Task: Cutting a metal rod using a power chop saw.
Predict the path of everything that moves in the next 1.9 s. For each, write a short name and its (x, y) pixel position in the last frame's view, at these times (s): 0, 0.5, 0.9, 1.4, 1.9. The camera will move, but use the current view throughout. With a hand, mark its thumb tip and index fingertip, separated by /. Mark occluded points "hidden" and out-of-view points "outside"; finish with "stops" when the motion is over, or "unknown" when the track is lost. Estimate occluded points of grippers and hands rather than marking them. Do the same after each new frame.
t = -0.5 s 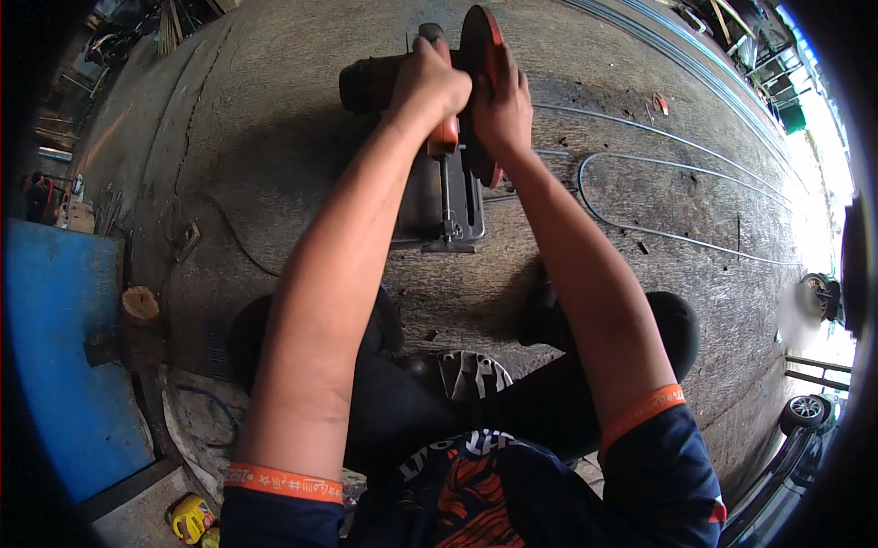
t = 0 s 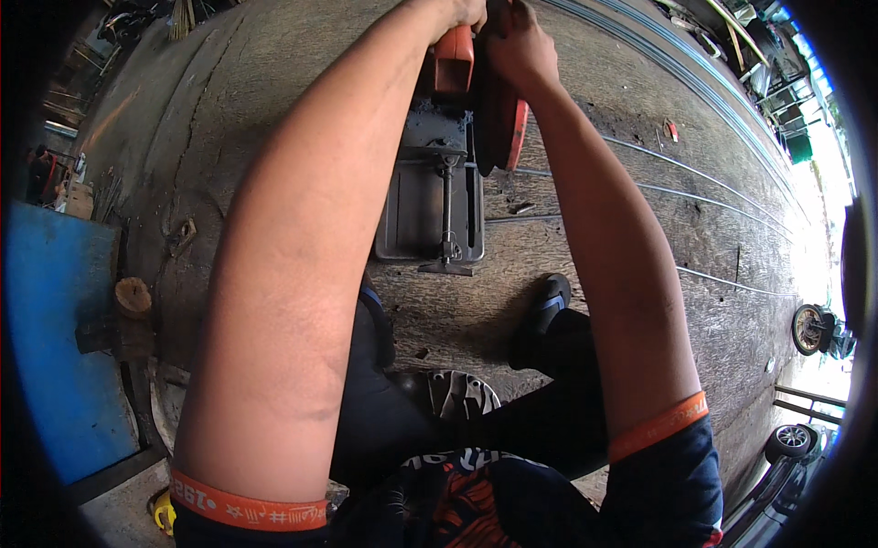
orange chop saw head with blade guard: (472, 48) (474, 50) (472, 75) (467, 106) (466, 119)
left hand: (476, 30)/(467, 39) (475, 33)/(467, 37) (474, 51)/(463, 48) (469, 81)/(440, 55) (473, 107)/(437, 68)
right hand: (492, 25)/(515, 6) (502, 12)/outside (495, 55)/(518, 24) (503, 89)/(523, 45) (500, 110)/(522, 68)

